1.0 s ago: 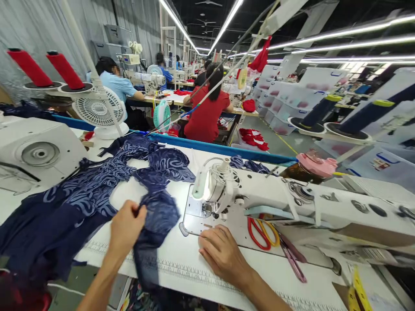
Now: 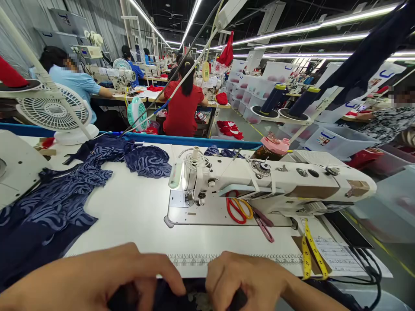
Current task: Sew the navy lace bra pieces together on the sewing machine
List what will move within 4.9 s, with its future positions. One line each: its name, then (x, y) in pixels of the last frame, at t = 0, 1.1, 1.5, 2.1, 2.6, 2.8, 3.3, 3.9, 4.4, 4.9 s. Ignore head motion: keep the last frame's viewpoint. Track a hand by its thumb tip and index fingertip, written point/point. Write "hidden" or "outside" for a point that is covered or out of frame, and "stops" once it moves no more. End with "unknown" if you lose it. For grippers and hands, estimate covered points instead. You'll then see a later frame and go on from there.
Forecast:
navy lace bra with straps: (182, 295) (185, 224) (180, 225) (179, 222) (178, 221) (178, 220) (184, 218) (182, 218) (181, 222) (181, 222)
left hand: outside/(175, 288) (175, 220)/(175, 215) (164, 217)/(169, 208) (189, 250)/(191, 233) (193, 260)/(194, 232) (196, 257)/(195, 231) (178, 225)/(186, 216) (179, 234)/(189, 225) (174, 233)/(187, 225) (179, 209)/(183, 211)
right hand: outside (192, 227)/(187, 223) (195, 226)/(190, 223) (186, 218)/(186, 214) (183, 210)/(186, 211) (188, 209)/(189, 208) (190, 223)/(188, 216) (193, 223)/(186, 211) (195, 221)/(187, 210) (202, 228)/(201, 232)

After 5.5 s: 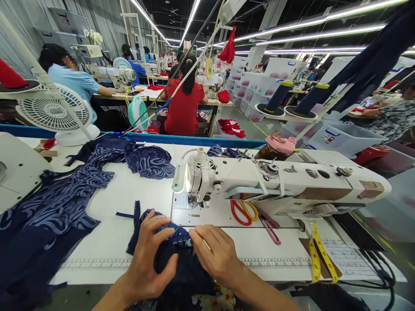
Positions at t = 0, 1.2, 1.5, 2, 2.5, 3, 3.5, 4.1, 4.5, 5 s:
navy lace bra with straps: (176, 251) (148, 199) (154, 198) (157, 191) (156, 188) (156, 188) (155, 189) (157, 185) (153, 190) (149, 197)
left hand: (168, 243)/(174, 231) (180, 230)/(184, 216) (182, 223)/(187, 213) (183, 208)/(186, 210) (183, 208)/(186, 207) (183, 211)/(188, 213) (181, 208)/(190, 208) (181, 205)/(187, 206) unknown
right hand: (196, 240)/(187, 234) (195, 203)/(188, 203) (201, 219)/(190, 214) (199, 215)/(190, 207) (200, 214)/(190, 206) (202, 213)/(194, 211) (203, 214)/(195, 211) (203, 216)/(198, 219) (206, 215)/(205, 225) (204, 213)/(197, 214)

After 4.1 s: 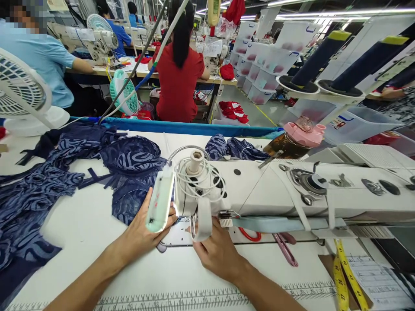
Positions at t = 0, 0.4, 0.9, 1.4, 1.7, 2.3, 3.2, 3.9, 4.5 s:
navy lace bra with straps: (135, 194) (130, 201) (125, 210) (119, 228) (120, 228) (118, 230) (117, 230) (120, 226) (119, 226)
red-handled scissors: (250, 235) (250, 235) (250, 235) (242, 229) (245, 228) (221, 278) (215, 276) (217, 271) (220, 272)
yellow-handled scissors: (262, 232) (262, 232) (262, 232) (258, 225) (257, 222) (222, 253) (214, 246) (217, 242) (219, 245)
right hand: (198, 234)/(191, 238) (201, 233)/(201, 247) (199, 230)/(190, 230) (251, 234)/(242, 224) (256, 227)/(253, 217) (233, 258)/(225, 248) (206, 251)/(219, 241) (212, 248)/(221, 239) (214, 250)/(223, 242)

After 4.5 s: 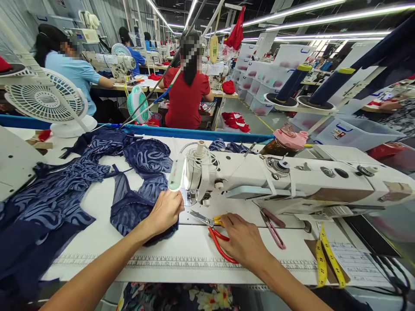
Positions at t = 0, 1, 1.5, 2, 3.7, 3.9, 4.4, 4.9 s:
navy lace bra with straps: (141, 204) (143, 209) (149, 211) (186, 298) (182, 228) stops
red-handled scissors: (220, 242) (223, 232) (249, 223) stops
yellow-handled scissors: (219, 221) (223, 215) (259, 217) stops
left hand: (181, 205)/(181, 208) (170, 199)/(171, 203) (158, 234)/(161, 235) (140, 258)/(132, 270) (154, 257)/(173, 243) (185, 246)/(193, 234) (187, 253)/(190, 232) (201, 259)/(199, 234)
right hand: (215, 228)/(223, 223) (217, 222)/(226, 219) (212, 235)/(209, 234) (228, 274)/(223, 272) (189, 215)/(195, 215) stops

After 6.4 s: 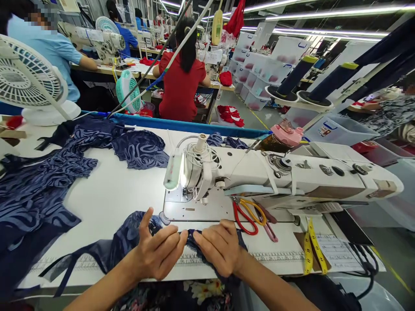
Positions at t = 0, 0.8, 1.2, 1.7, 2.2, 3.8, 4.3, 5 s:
navy lace bra with straps: (185, 240) (186, 238) (186, 237) (183, 222) (184, 223) (275, 292) outside hidden
left hand: (180, 239)/(186, 238) (178, 245)/(183, 247) (179, 242)/(178, 252) (176, 230)/(186, 217) (160, 255)/(171, 242) unknown
right hand: (203, 240)/(196, 239) (203, 244)/(195, 245) (199, 239)/(196, 248) (195, 236)/(191, 220) (215, 263)/(206, 245) outside/(295, 297) unknown

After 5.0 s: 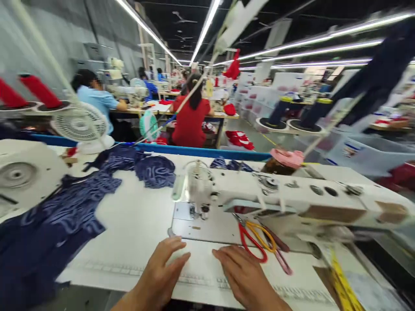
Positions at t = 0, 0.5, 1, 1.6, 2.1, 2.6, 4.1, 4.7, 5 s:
navy lace cup piece: (159, 174) (160, 172) (170, 232) (158, 233) (160, 212) (168, 198) stops
left hand: (175, 260)/(189, 256) (162, 184)/(165, 181) (167, 231)/(169, 226) (166, 215)/(159, 215) (180, 226)/(185, 213) (185, 214)/(186, 216) (174, 205)/(179, 208) (187, 221)/(187, 227) (186, 216)/(185, 224)
right hand: (230, 262)/(215, 253) (187, 237)/(176, 237) (191, 219)/(184, 216) (175, 244)/(183, 255) (193, 236)/(185, 235) (199, 234)/(187, 221) (222, 215)/(221, 218) (192, 223)/(194, 227) (191, 222)/(192, 222)

